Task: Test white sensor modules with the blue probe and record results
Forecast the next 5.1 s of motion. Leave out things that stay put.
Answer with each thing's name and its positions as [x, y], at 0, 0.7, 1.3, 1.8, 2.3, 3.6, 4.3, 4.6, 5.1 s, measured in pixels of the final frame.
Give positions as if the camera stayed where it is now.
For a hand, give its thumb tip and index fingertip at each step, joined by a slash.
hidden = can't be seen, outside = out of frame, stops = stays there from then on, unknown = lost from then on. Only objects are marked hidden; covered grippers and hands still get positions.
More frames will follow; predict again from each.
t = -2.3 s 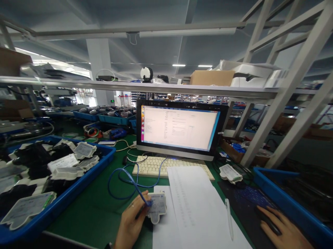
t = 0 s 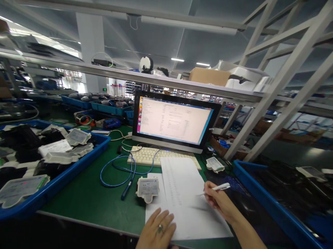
white pen: [215, 189] [196, 203] [195, 204] [196, 204] [196, 205] [209, 204] [197, 200] [197, 200] [209, 196]
left hand: [175, 244]/[174, 225] [175, 233]/[182, 226] [175, 233]/[182, 226] [176, 233]/[182, 227] [176, 232]/[182, 227] [190, 237]/[195, 227] [190, 238]/[195, 226] [189, 239]/[195, 226] [190, 246]/[197, 229]
right hand: [203, 189]/[206, 193] [182, 200]/[186, 208] [182, 202]/[186, 210] [183, 201]/[187, 210] [183, 201]/[188, 210] [194, 198]/[188, 196] [185, 198]/[190, 206] [186, 198]/[190, 205] [194, 191]/[198, 201]

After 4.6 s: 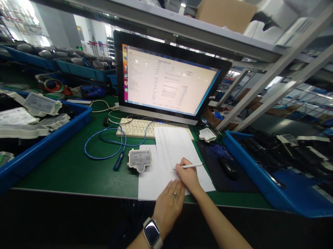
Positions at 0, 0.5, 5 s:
white pen: [188, 166] [199, 162] [202, 163]
right hand: [178, 165]/[181, 170] [186, 159]/[189, 166] outside

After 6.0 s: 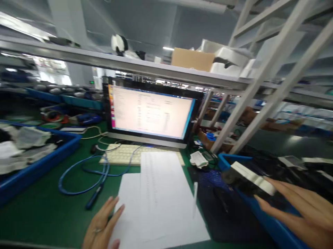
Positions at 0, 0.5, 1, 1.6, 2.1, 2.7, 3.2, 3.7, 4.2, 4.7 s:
white sensor module: [237, 205] [106, 181] [110, 193] stops
left hand: [118, 236]/[122, 209] [84, 221]/[82, 200] [106, 210]/[94, 192] [107, 209]/[88, 194] [106, 208]/[95, 194] stops

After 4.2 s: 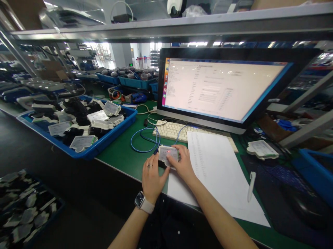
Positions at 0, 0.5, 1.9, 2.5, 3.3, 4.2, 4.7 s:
blue probe with cable: [156, 151] [156, 151] [156, 151] [156, 151] [150, 150] [162, 144] [163, 147]
left hand: [167, 167]/[159, 154] [167, 166]/[158, 154] [167, 167]/[158, 154] [167, 166]/[158, 154] [151, 155]/[152, 152] [162, 149]/[161, 138] [162, 152]/[164, 143]
right hand: [169, 155]/[171, 148] [169, 155]/[171, 148] [169, 155]/[171, 148] [169, 155]/[171, 148] [176, 151]/[172, 147] [175, 151]/[171, 147] [179, 152]/[176, 146]

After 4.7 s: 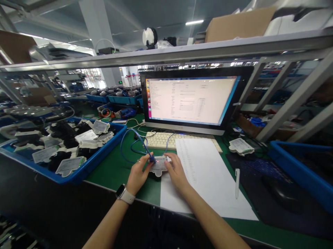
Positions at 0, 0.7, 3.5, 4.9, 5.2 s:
blue probe with cable: [151, 158] [150, 162] [140, 157] stops
white pen: [237, 183] [237, 183] [237, 183] [208, 185] [208, 186]
black computer mouse: [280, 192] [274, 186] [269, 190] [275, 192] [275, 192]
left hand: [151, 164]/[153, 155] [150, 169]/[153, 160] [143, 162]/[139, 152] [143, 160]/[141, 150] [143, 160]/[141, 150]
right hand: [167, 161]/[164, 156] [266, 186]/[268, 177] [250, 179]/[252, 187] [194, 181]/[200, 189] [194, 182]/[199, 190]

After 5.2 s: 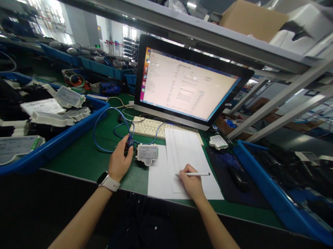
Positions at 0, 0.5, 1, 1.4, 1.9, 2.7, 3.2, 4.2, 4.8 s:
white pen: [194, 174] [194, 174] [194, 174] [195, 173] [201, 172] [204, 173] [204, 173] [200, 173] [199, 174]
right hand: [180, 170]/[184, 177] [182, 170]/[186, 177] [182, 171]/[186, 177] [183, 170]/[187, 177] [187, 167]/[191, 174] [191, 167]/[193, 175] [190, 168]/[193, 175] [188, 170]/[192, 176] [186, 170]/[190, 176]

